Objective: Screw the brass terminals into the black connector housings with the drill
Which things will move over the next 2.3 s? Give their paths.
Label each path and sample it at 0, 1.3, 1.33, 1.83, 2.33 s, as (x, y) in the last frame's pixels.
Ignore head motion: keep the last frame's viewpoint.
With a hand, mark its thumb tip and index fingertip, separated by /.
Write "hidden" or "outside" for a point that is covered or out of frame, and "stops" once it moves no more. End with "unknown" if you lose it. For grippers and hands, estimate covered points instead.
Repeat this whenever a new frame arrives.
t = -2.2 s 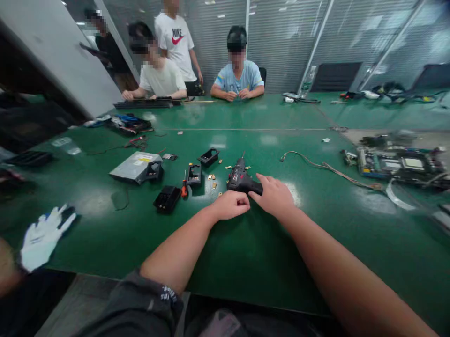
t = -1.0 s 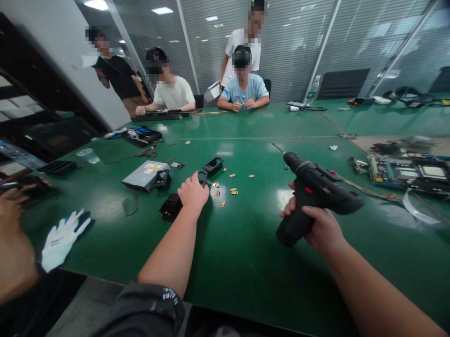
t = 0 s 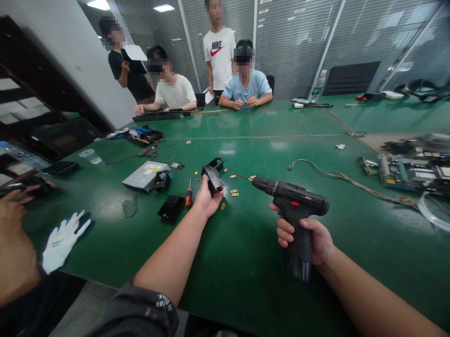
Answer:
black cordless drill: (297, 207) (304, 215) (304, 215) (299, 212) (293, 190)
black connector housing: (213, 180) (222, 180) (222, 180) (231, 178) (241, 172)
left hand: (206, 174)/(217, 178) (225, 189)/(218, 176) (225, 189)/(218, 176) (234, 187)/(224, 176) (244, 178)/(236, 175)
right hand: (301, 222)/(276, 209) (303, 240)/(279, 206) (303, 239)/(279, 206) (290, 231)/(272, 213) (279, 208)/(272, 181)

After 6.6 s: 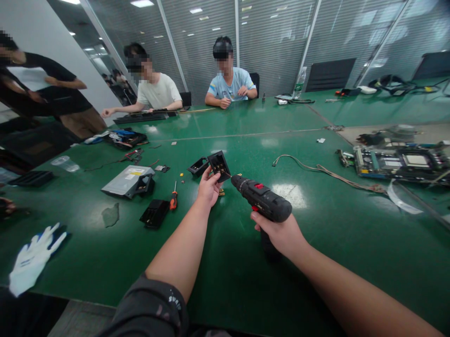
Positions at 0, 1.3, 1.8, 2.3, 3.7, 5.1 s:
black cordless drill: (264, 203) (267, 205) (263, 206) (261, 210) (268, 207) (260, 211)
left hand: (220, 174)/(212, 166) (219, 173)/(211, 167) (210, 165)/(213, 165) (213, 166)/(215, 170) (212, 170)/(213, 167) (213, 172)/(216, 169)
right hand: (251, 215)/(254, 215) (254, 217)/(252, 212) (250, 220)/(247, 205) (250, 225)/(250, 221) (250, 221)/(248, 218) (246, 223)/(246, 212)

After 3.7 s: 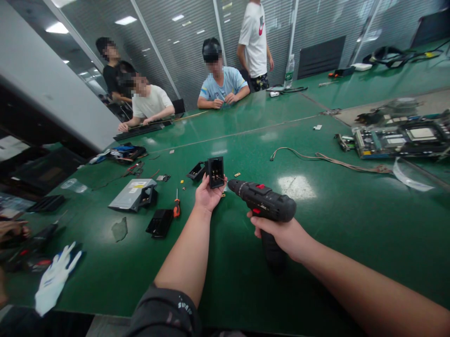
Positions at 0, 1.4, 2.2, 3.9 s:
right hand: (250, 220)/(248, 217) (247, 222)/(246, 211) (251, 220)/(258, 186) (254, 222)/(249, 194)

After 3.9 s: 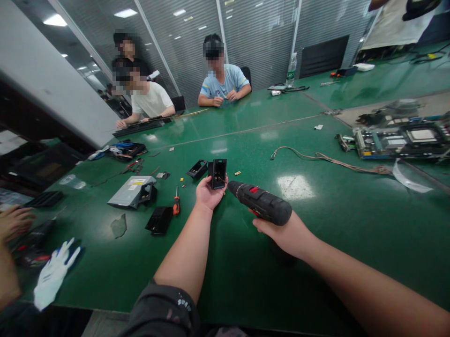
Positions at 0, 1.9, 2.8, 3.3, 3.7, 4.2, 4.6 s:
left hand: (212, 176)/(215, 170) (202, 168)/(214, 170) stops
right hand: (254, 220)/(249, 193) (252, 222)/(251, 192) (247, 230)/(246, 186) (251, 229)/(246, 195) (256, 227)/(249, 196) (255, 232)/(247, 207) (253, 232)/(247, 207)

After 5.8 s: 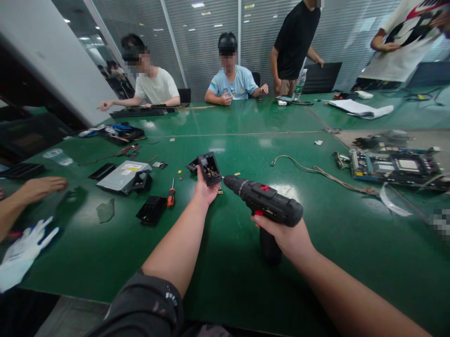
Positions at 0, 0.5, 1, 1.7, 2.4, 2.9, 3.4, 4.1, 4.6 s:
black cordless drill: (268, 204) (268, 201) (277, 199) (274, 201) (268, 204) (264, 207) (262, 210) stops
right hand: (251, 216)/(254, 204) (252, 214)/(256, 201) (264, 207)/(265, 203) (258, 210)/(260, 206) (253, 217)/(255, 209) (249, 223)/(247, 203) (248, 228)/(250, 191) stops

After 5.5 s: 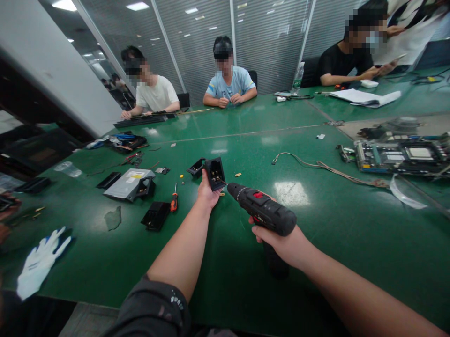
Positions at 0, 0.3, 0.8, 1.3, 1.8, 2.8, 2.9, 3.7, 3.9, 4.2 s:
black cordless drill: (266, 211) (266, 210) (263, 210) (262, 214) (265, 214) (253, 198) (253, 199) (253, 206) stops
black connector housing: (216, 174) (216, 174) (213, 173) (213, 174) (215, 174) (201, 171) stops
left hand: (203, 165)/(215, 171) (202, 166)/(215, 170) (200, 165)/(213, 170) (201, 167)/(213, 171) (202, 166)/(215, 169) (189, 166)/(202, 167) stops
right hand: (252, 229)/(251, 197) (252, 228)/(251, 197) (251, 228)/(254, 192) (249, 242)/(247, 224) (250, 238)/(248, 226) (244, 222)/(239, 209) (244, 221)/(238, 207) (243, 228)/(247, 223) stops

